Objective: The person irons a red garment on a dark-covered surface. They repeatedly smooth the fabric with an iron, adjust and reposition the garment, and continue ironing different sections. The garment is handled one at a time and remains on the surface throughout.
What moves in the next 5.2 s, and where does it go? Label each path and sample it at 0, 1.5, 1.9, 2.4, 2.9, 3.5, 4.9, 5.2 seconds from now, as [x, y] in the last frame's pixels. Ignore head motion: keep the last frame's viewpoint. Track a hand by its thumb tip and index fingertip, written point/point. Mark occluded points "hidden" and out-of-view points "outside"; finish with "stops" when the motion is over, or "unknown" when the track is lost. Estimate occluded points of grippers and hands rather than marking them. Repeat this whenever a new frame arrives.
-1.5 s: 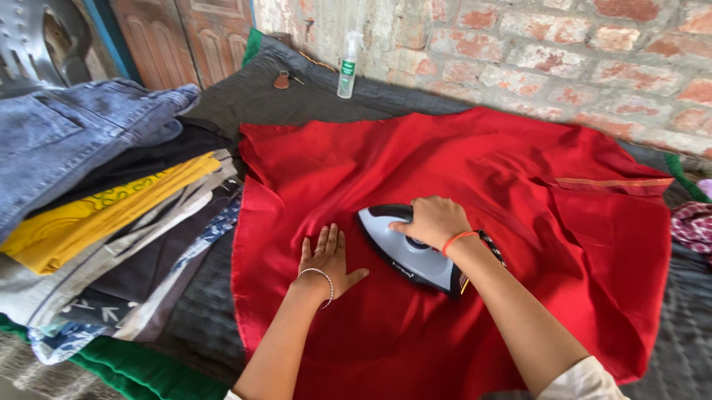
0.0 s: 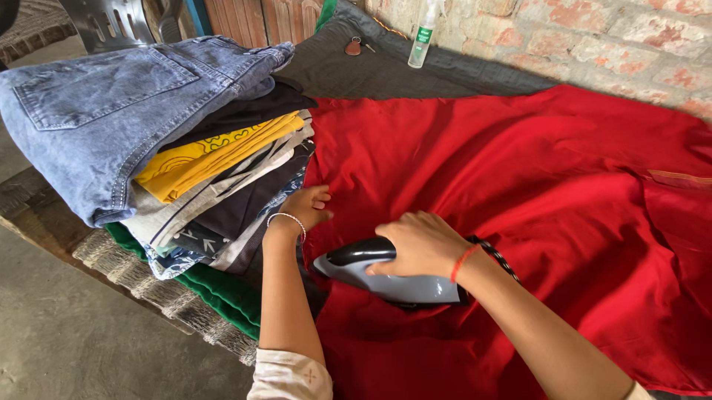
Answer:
grey and black iron: [392, 274] outside outside outside outside outside [540, 273] [556, 248]
red satin garment: [501, 239] [514, 250] [512, 255] [522, 264] [539, 279] [518, 287] [576, 262] [576, 262]
left hand: [329, 213]/[328, 179] outside/[545, 324] outside/[551, 360] outside/[525, 390] outside outside/[654, 393] [493, 254]/[473, 217] [485, 264]/[466, 225]
right hand: [373, 271]/[392, 243] outside outside outside/[603, 357] outside/[686, 369] outside [533, 248]/[559, 240] [546, 220]/[568, 215]

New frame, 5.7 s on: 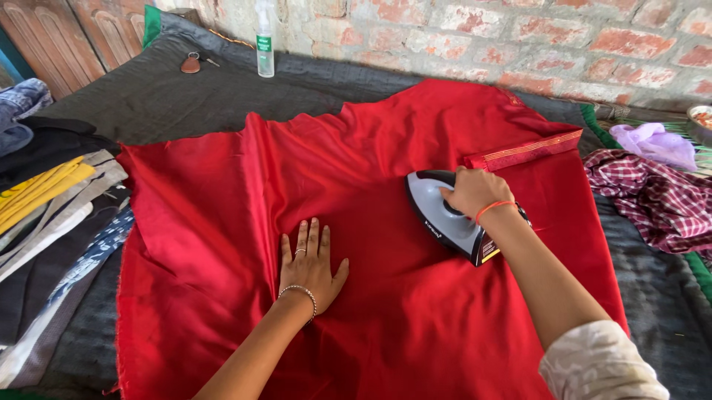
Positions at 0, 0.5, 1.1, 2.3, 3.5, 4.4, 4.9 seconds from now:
grey and black iron: [454, 214] [481, 208] [446, 308] [374, 271] [334, 220] [370, 190] [312, 194]
red satin garment: [362, 244] [362, 244] [362, 244] [369, 274] [350, 232] stops
left hand: [346, 261]/[323, 226] [345, 261]/[322, 225] [341, 258]/[315, 223] [146, 274]/[119, 276] [259, 256]/[226, 221] [257, 258]/[226, 224] [252, 258]/[223, 224]
right hand: [438, 191]/[460, 183] [471, 184]/[492, 178] [442, 287]/[466, 267] [364, 267]/[383, 236] [313, 201]/[331, 186] [348, 173]/[370, 163] [289, 180]/[313, 167]

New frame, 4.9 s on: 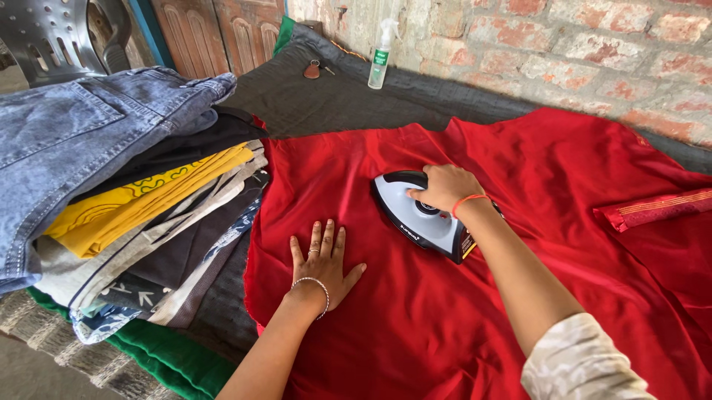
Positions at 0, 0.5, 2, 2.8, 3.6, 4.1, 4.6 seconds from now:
grey and black iron: [423, 213] [367, 247] [700, 370] outside outside outside outside
red satin garment: [473, 256] [462, 265] [488, 318] [441, 301] [470, 311] [491, 295] [530, 299]
left hand: [363, 265]/[339, 227] [273, 264]/[271, 231] [267, 255]/[233, 231] [272, 268]/[232, 247] [283, 281]/[254, 250] [271, 279]/[256, 249] [326, 310]/[312, 271]
right hand: [407, 196]/[429, 187] [356, 234]/[377, 220] [661, 317]/[699, 319] outside outside [614, 287]/[611, 269] outside

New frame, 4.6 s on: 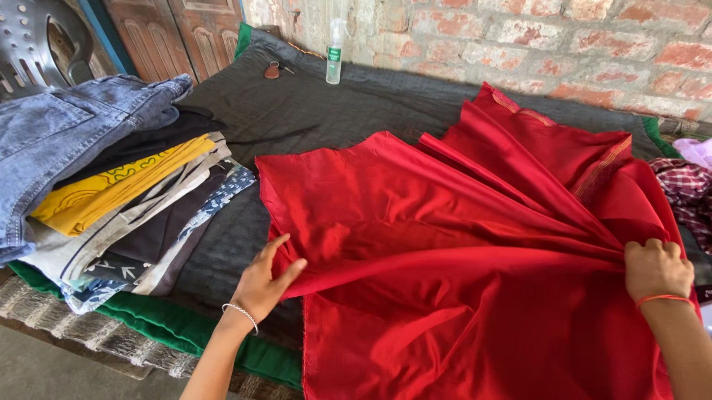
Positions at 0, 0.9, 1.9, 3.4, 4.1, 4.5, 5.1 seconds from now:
grey and black iron: [706, 319] [706, 319] [710, 227] [459, 215] [331, 221] [327, 201] [405, 191]
red satin garment: [484, 256] [479, 271] [466, 247] stops
left hand: [300, 268]/[286, 238] [306, 306]/[291, 312] [381, 264]/[370, 232] [351, 280]/[306, 228] [274, 224]/[252, 202] stops
right hand: [637, 257]/[632, 254] [656, 368]/[664, 354] [624, 245]/[651, 220] [439, 188]/[456, 180] [309, 203]/[326, 189] [307, 184]/[322, 168] [387, 168]/[402, 158]

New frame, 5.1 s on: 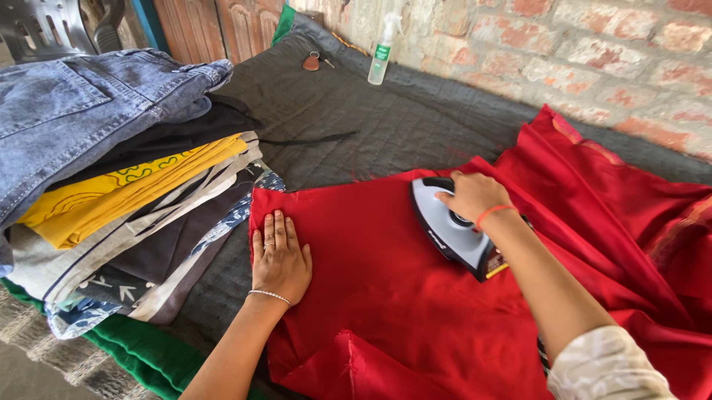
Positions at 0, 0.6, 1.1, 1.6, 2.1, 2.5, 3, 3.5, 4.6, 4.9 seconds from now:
grey and black iron: [458, 224] [380, 266] [336, 268] [358, 293] [564, 392] outside outside outside outside outside
red satin garment: [501, 272] [499, 275] [474, 275] [501, 280] [526, 314] [510, 356] [508, 363] [499, 334] [565, 322] [493, 329]
left hand: [306, 246]/[285, 217] [251, 207]/[264, 197] [248, 206]/[258, 200] [255, 213]/[257, 203] [292, 250]/[271, 214] [228, 241]/[238, 229] outside/[466, 374] outside outside outside
right hand: [440, 196]/[457, 185] [355, 243]/[372, 222] [307, 251]/[322, 227] [333, 285]/[347, 261] [535, 368]/[533, 328] outside outside outside outside outside

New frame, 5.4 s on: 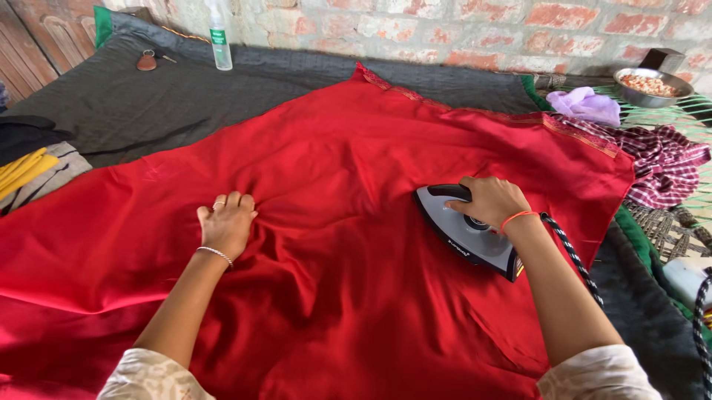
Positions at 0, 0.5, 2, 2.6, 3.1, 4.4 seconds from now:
grey and black iron: [469, 227] [414, 254] [496, 281] [527, 291] [472, 315] [501, 222]
red satin garment: [328, 239] [332, 245] [351, 251] [359, 244] stops
left hand: [253, 213]/[244, 206] [319, 258]/[309, 245] [379, 357]/[386, 315] [438, 363]/[426, 355] [373, 278]/[364, 240] [379, 262]/[372, 237]
right hand: [446, 209]/[465, 200] [392, 247]/[404, 223] [473, 270]/[495, 251] [507, 280]/[521, 260] [458, 314]/[473, 289] [480, 207]/[502, 195]

